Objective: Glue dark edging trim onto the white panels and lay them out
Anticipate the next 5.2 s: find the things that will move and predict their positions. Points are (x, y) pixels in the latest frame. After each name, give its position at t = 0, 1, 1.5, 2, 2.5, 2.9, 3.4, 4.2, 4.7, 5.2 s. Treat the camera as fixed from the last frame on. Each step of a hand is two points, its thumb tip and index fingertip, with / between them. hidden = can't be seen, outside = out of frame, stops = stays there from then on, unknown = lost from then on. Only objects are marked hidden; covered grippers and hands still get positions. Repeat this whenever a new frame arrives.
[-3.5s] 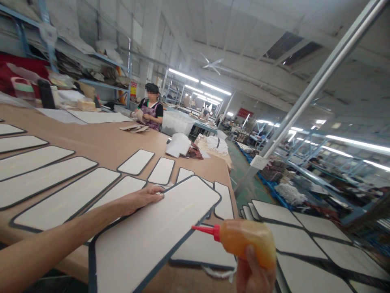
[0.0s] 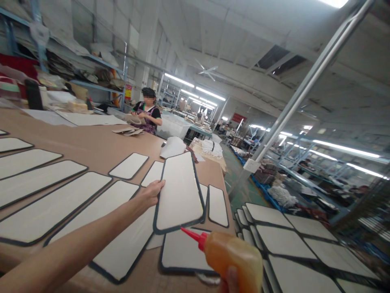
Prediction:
glue squeeze bottle with red nozzle: (230, 258) (208, 239) (220, 252) (235, 254) (252, 256) (254, 230) (255, 228) (257, 236) (257, 242) (258, 246)
white panel with dark edging: (179, 192) (189, 193) (195, 204) (173, 221) (144, 218) (139, 228) (137, 228) (136, 225) (135, 226) (131, 222)
left hand: (166, 182)/(167, 181) (174, 196)/(174, 195) (169, 228)/(173, 227) (180, 202)/(185, 196) (160, 198)/(160, 199) (155, 203)/(155, 205) (156, 202)/(157, 204) (154, 199)/(157, 200) (152, 199)/(155, 200) (150, 197)/(153, 198)
right hand: (230, 257)/(230, 242) (219, 244)/(214, 233) (231, 252)/(222, 245) unknown

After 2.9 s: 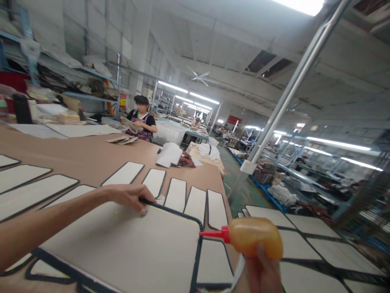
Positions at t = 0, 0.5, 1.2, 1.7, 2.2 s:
glue squeeze bottle with red nozzle: (252, 237) (253, 235) (255, 244) (256, 250) (256, 256)
white panel with dark edging: (128, 247) (125, 247) (124, 243) (124, 244) (119, 240)
left hand: (146, 217)/(146, 218) (147, 216)/(148, 217) (144, 212)/(148, 213) (142, 212)/(146, 212) (140, 210)/(145, 211)
right hand: (258, 239)/(259, 224) (257, 242)/(259, 227) (260, 254)/(255, 232) (259, 259)/(255, 240) (263, 268)/(250, 243)

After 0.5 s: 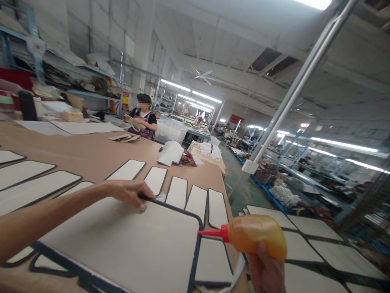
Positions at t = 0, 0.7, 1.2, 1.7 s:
glue squeeze bottle with red nozzle: (253, 235) (255, 245) (256, 250) (256, 257)
white panel with dark edging: (125, 243) (124, 240) (124, 241) (119, 236)
left hand: (147, 213)/(148, 214) (144, 210)/(148, 210) (143, 209)/(146, 210) (140, 207)/(145, 208)
right hand: (257, 242)/(260, 227) (261, 254)/(255, 232) (259, 260)/(256, 240) (263, 269)/(250, 243)

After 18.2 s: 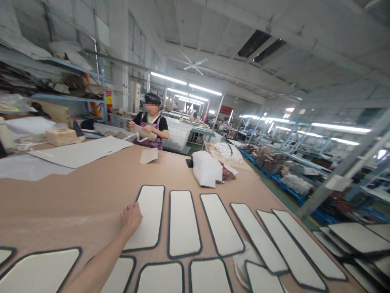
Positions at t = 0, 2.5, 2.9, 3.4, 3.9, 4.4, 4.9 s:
white panel with dark edging: (146, 216) (183, 232) stops
white panel with dark edging: (265, 281) outside outside outside hidden hidden hidden
left hand: (135, 211)/(137, 208) outside unknown

